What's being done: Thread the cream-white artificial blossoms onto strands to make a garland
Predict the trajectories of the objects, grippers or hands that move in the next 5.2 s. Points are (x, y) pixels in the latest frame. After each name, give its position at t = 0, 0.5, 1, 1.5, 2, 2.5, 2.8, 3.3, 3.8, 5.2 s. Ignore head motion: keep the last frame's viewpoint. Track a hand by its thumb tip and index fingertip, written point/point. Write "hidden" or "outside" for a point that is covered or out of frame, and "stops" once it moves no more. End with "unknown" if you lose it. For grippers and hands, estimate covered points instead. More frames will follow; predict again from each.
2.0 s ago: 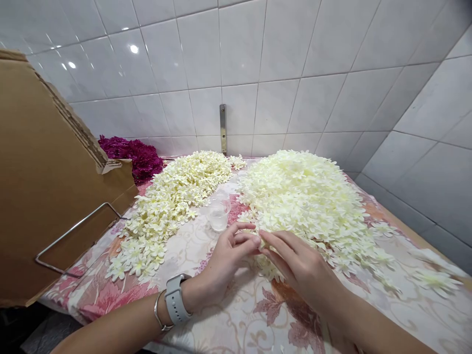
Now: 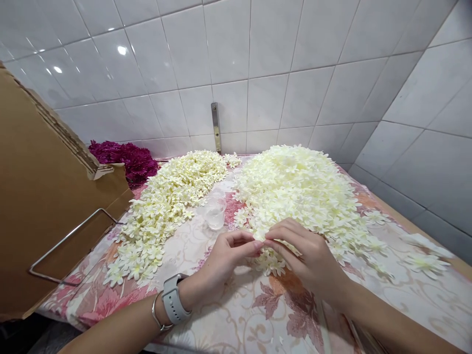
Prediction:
right hand: (271, 238)/(268, 247) (281, 220)/(279, 214) (269, 240)/(268, 248) (268, 241)/(267, 250) (267, 241)/(266, 246) (267, 241)/(266, 243) (273, 230)/(273, 238) (266, 239)/(265, 248) (267, 242)/(264, 243) (270, 233)/(269, 243)

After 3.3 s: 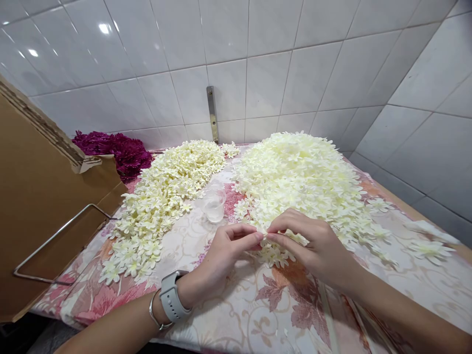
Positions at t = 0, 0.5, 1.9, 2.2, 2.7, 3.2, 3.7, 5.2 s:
left hand: (265, 235)/(266, 240) (263, 231)/(263, 238) (266, 233)/(267, 238) (263, 232)/(264, 236) (265, 231)/(269, 234) (263, 231)/(264, 236) (265, 232)/(267, 232) (264, 234)/(255, 224)
right hand: (270, 232)/(269, 241) (270, 234)/(268, 236) (274, 225)/(273, 235) (279, 220)/(283, 211) (269, 228)/(269, 238) (275, 225)/(274, 223) (272, 228)/(271, 238) (271, 233)/(272, 243)

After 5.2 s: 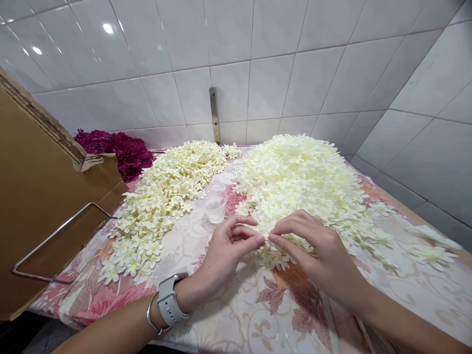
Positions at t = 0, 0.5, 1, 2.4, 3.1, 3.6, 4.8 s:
left hand: (266, 236)/(257, 225) (262, 234)/(253, 224) (266, 235)/(256, 225) (270, 239)/(274, 246) (267, 238)/(266, 247) (270, 239)/(269, 248) (271, 240)/(271, 245)
right hand: (273, 235)/(274, 245) (289, 216)/(288, 215) (274, 234)/(272, 244) (274, 233)/(271, 242) (286, 217)/(291, 221) (275, 232)/(274, 245) (273, 236)/(271, 242)

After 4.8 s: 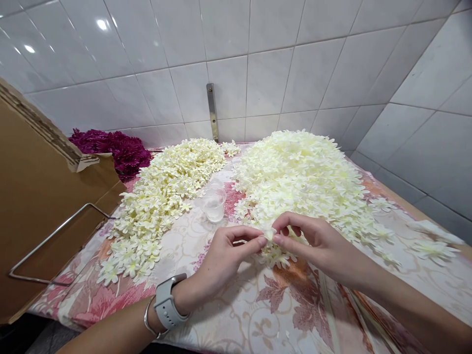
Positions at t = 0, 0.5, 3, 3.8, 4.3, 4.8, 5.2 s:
cream-white artificial blossom: (269, 236) (272, 239) hidden hidden (182, 232) (175, 265) (190, 255)
right hand: (272, 235)/(270, 240) (270, 238)/(285, 249) (182, 250)/(177, 250) (201, 227)/(199, 225) (188, 228)/(183, 220) (180, 199)/(186, 196) (206, 205)/(204, 211)

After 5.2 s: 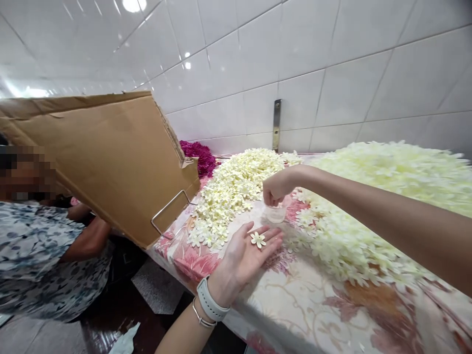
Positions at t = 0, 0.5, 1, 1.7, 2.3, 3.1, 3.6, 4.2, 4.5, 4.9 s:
cream-white artificial blossom: (258, 239) (310, 227) (343, 241) (354, 242) (375, 242) (359, 238) (374, 242) (364, 232) (381, 224) (379, 226)
left hand: (255, 224)/(267, 225) (301, 202)/(323, 214) (330, 206)/(363, 230) (355, 214)/(379, 240) (369, 233)/(379, 248) (354, 237)/(364, 250) (373, 239)/(373, 252) (373, 228)/(377, 241) (357, 226)/(364, 229) (344, 218)/(347, 220)
right hand: (274, 202)/(272, 207) (313, 230)/(308, 234) (361, 249)/(335, 231) (361, 249)/(340, 240) (367, 235)/(377, 243) (374, 247)/(354, 232) (368, 241)/(390, 268) (369, 242)/(353, 221) (391, 232)/(371, 231) (394, 221)/(429, 260)

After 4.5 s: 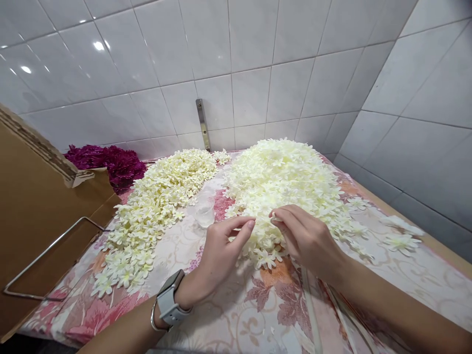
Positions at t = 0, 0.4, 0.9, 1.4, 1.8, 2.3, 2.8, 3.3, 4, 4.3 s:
cream-white artificial blossom: (271, 215) (271, 217) (270, 219) (254, 222) (256, 229) (263, 238) (270, 216) (265, 222) (256, 232) (260, 230)
left hand: (255, 223)/(263, 223) (247, 217)/(253, 216) (251, 219)/(257, 222) (256, 221)/(261, 229) (255, 226)/(256, 238) (263, 238)/(263, 245) (250, 216)/(255, 228) (248, 213)/(255, 225) (263, 227)/(262, 236) (266, 233)/(262, 232)
right hand: (277, 222)/(266, 224) (276, 212)/(298, 239) (270, 222)/(263, 225) (262, 234)/(251, 216) (264, 233)/(252, 222) (267, 238)/(263, 245) (271, 220)/(273, 232) (280, 209)/(295, 236) (261, 232)/(259, 224) (266, 227)/(264, 236)

